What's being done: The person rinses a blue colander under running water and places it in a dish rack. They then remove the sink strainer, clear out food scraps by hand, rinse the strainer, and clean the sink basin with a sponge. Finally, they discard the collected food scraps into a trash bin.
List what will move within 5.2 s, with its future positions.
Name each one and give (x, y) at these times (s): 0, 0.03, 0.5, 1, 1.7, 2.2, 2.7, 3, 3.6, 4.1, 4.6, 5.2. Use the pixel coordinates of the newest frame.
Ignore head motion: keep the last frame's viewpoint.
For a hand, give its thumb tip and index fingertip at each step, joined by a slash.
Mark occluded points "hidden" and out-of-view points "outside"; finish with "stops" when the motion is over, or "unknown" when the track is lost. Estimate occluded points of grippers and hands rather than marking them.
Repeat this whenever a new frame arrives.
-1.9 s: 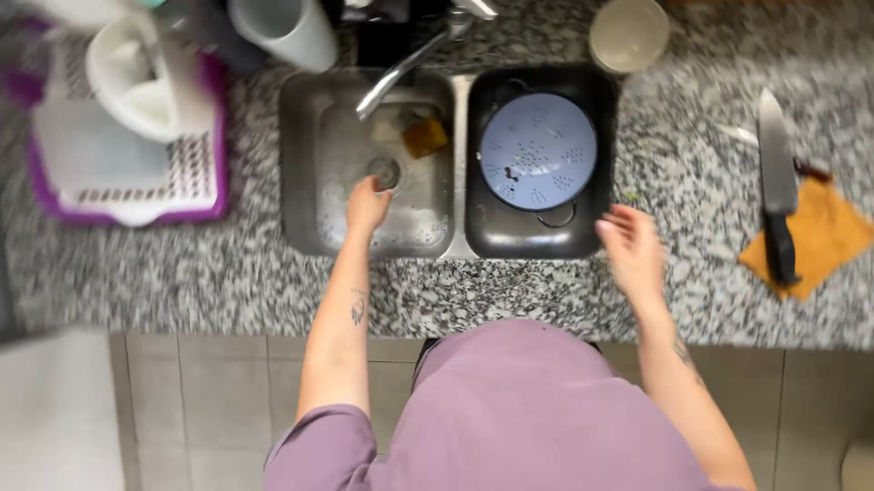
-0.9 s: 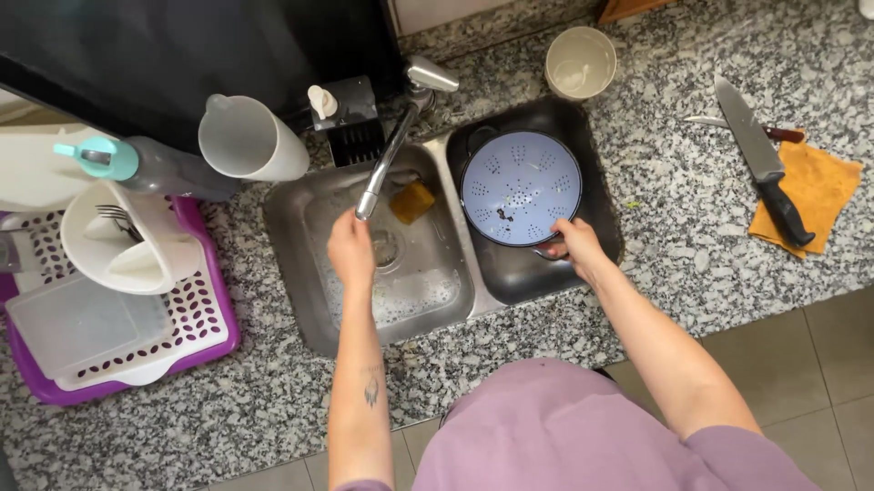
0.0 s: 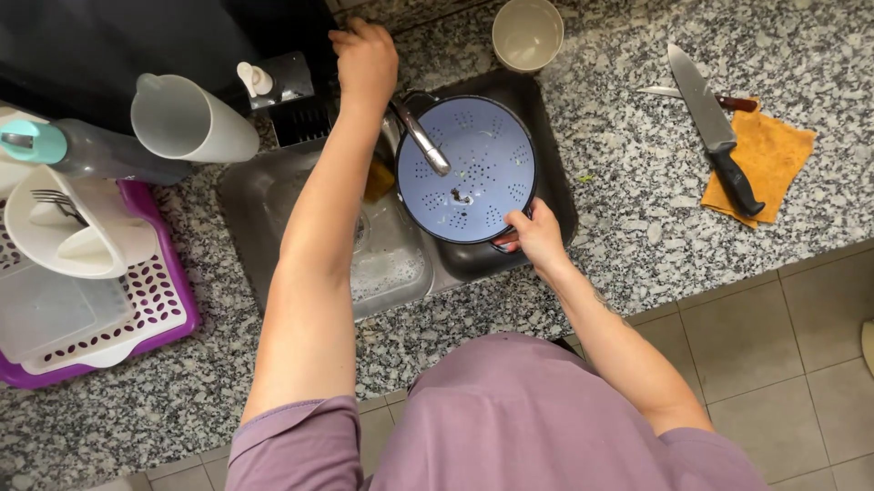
blue colander: (466, 169) (467, 167) (485, 150) (491, 152) (445, 212) (399, 201) (457, 229) (469, 198) (471, 182) (514, 124) (494, 185) (433, 199)
left hand: (379, 48)/(365, 24) (379, 48)/(365, 24) (397, 54)/(366, 17) (437, 187)/(437, 201) (365, 221)/(364, 215) (354, 229)/(351, 231) (371, 244)/(381, 253) (389, 221)/(393, 219) (389, 192)/(394, 189) (451, 170)/(447, 166) (395, 168)/(414, 165) (345, 194)/(344, 181)
right hand: (508, 217)/(510, 209) (508, 216)/(510, 208) (519, 202)/(522, 196) (515, 211)/(526, 205) (499, 201)/(504, 206) (432, 167)/(438, 184) (503, 205)/(503, 193) (527, 194)/(526, 186) (528, 193)/(530, 186) (564, 189)/(591, 187) (550, 217)/(565, 213) (491, 222)/(505, 216)

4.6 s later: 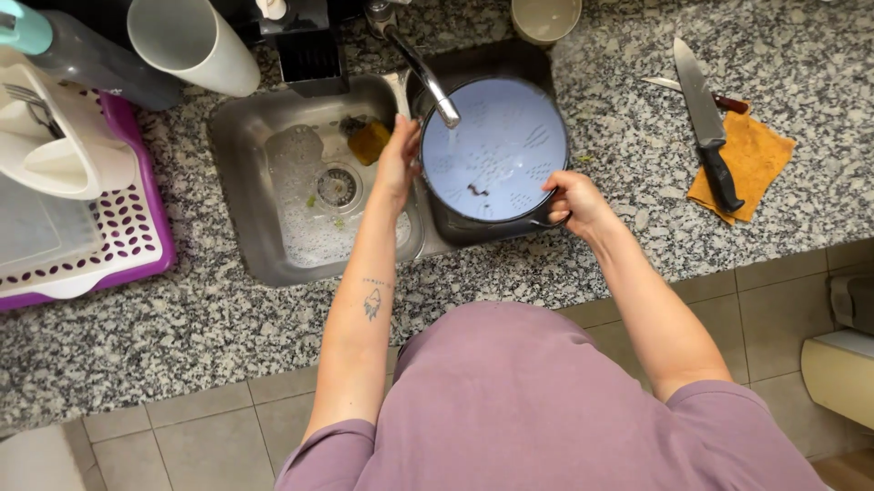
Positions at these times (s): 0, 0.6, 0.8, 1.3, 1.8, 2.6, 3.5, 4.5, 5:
blue colander: (493, 150) (431, 158) (486, 143) (556, 79) (488, 118) outside (4, 227) stops
left hand: (399, 114)/(415, 122) (345, 136)/(345, 123) (374, 127)/(356, 106) (408, 42)/outside (383, 172)/(362, 126) outside outside (384, 242)/(384, 237) (373, 257)/(374, 250)
right hand: (545, 186)/(560, 183) (487, 185)/(502, 181) (538, 175)/(543, 164) (576, 155)/(612, 162) (576, 173)/(575, 196) (31, 299)/(33, 301) (167, 244)/(150, 246) (541, 178)/(569, 150) (533, 145)/(529, 131)

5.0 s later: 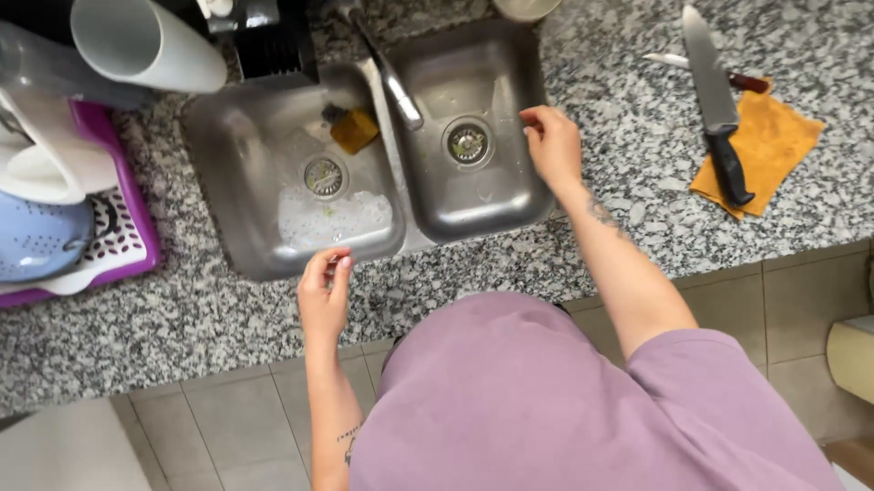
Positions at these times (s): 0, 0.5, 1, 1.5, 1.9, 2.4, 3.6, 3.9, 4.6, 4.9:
round metal sink strainer: (324, 176) (324, 176) (324, 176) (324, 176) (318, 166) (307, 166) (373, 234) (398, 212) (396, 176) (400, 177)
clump of green food scraps: hidden hidden (326, 171) (326, 171) (326, 171) (320, 163) (394, 217) (422, 199) (416, 169) (418, 185)
left hand: (346, 259)/(347, 251) (320, 260)/(322, 250) (317, 228)/(315, 227) (357, 219)/(365, 225) (313, 169)/(314, 163) (309, 170)/(304, 164) (346, 226)/(340, 218) (360, 250)/(365, 232) (412, 240)/(391, 198) (364, 220)/(360, 189)
right hand: (527, 129)/(521, 115) (461, 207)/(456, 198) (472, 208)/(476, 208) (465, 202)/(475, 205) (464, 200)/(471, 204) (466, 208)/(473, 209) (395, 209)/(390, 199) (406, 218)/(404, 196) (406, 182)/(407, 161) (408, 181)/(410, 159)

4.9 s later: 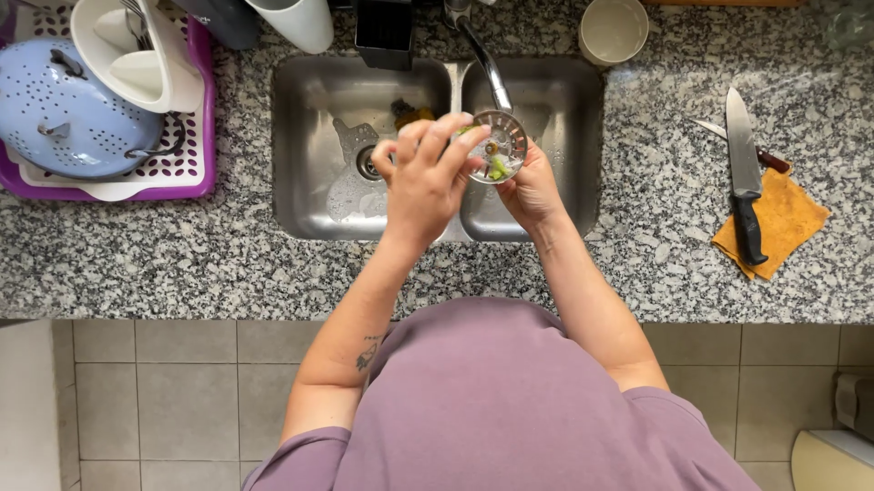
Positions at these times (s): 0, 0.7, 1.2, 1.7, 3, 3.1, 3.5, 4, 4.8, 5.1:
round metal sink strainer: (493, 147) (494, 160) (487, 162) (493, 157) (492, 151) (494, 151) (493, 154) (487, 166) (485, 165) (547, 145)
clump of green food scraps: (496, 165) (504, 178) (495, 179) (497, 177) (498, 177) (485, 162) (448, 166) hidden hidden (444, 174)
left hand: (481, 156)/(485, 129) (490, 175)/(471, 177) (460, 155)/(455, 149) (466, 162)/(468, 152) (499, 180)/(504, 174) (487, 169)/(491, 163) (439, 157)/(451, 152) (449, 149)/(468, 160) (475, 172)/(475, 167) (436, 163)/(447, 167)
right hand: (493, 156)/(498, 139) (492, 168)/(497, 146) (491, 169)/(496, 151) (493, 164)/(499, 146) (493, 168)/(501, 156) (492, 166)/(500, 154) (486, 173)/(490, 161) (491, 168)/(484, 170) (510, 154)/(495, 160) (567, 137)/(549, 142)

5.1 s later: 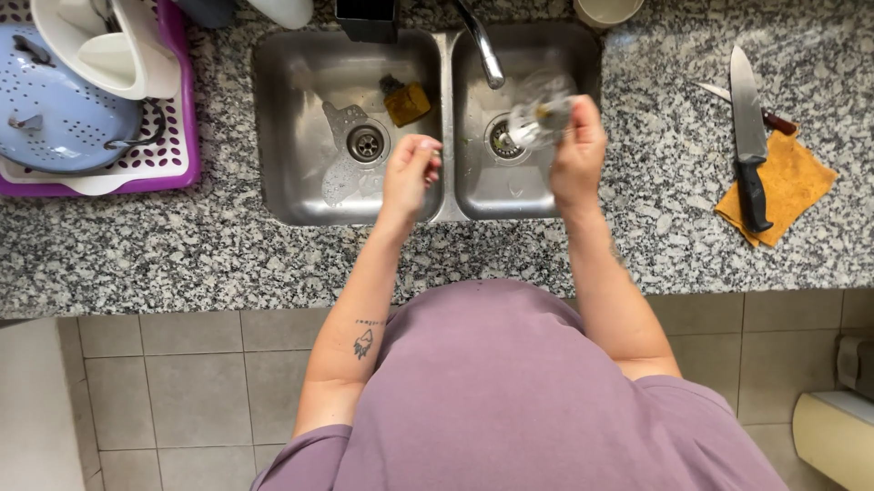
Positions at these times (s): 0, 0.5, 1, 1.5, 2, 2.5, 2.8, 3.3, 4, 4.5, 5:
round metal sink strainer: (541, 117) (630, 112) (653, 109) stops
clump of green food scraps: (436, 153) (384, 195) (398, 176) (407, 167) stops
left hand: (427, 142)/(438, 146) (379, 176)/(386, 189) (395, 156)/(400, 170) (404, 148)/(410, 162) (410, 153)/(414, 166) stops
right hand: (560, 107)/(543, 114) (636, 109)/(642, 126) (542, 131)/(543, 126) (516, 141)/(516, 136) (506, 144)/(503, 132) (485, 146)/(499, 131) (494, 160)/(498, 147) (512, 154)/(505, 141) (503, 152)/(497, 143) (480, 158)/(498, 133) (520, 164)/(513, 134)

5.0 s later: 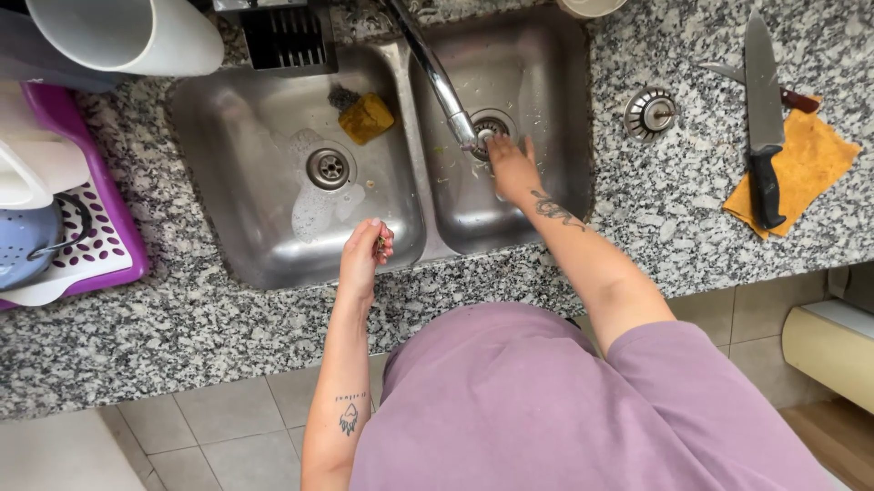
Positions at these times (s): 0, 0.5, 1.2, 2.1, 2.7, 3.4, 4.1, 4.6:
clump of green food scraps: (380, 243) (380, 247) (379, 244) (360, 255) (368, 255) (366, 257) (353, 260) (331, 281)
small green vegetable bits: hidden hidden hidden (449, 193) (447, 201) (447, 201) (443, 208) (434, 209)
left hand: (377, 220)/(385, 236) (377, 224)/(384, 238) (375, 222)/(383, 237) (354, 233)/(364, 248) (364, 230)/(372, 246) (361, 234)/(371, 249) (348, 237)/(358, 252) (326, 256)/(337, 270)
right hand: (504, 174)/(491, 139) (476, 167)/(477, 137) (459, 177)/(440, 143) (459, 211)/(460, 179) (523, 189)/(526, 188) (470, 187)/(485, 168) (445, 174)/(438, 189) (423, 200)/(436, 194)

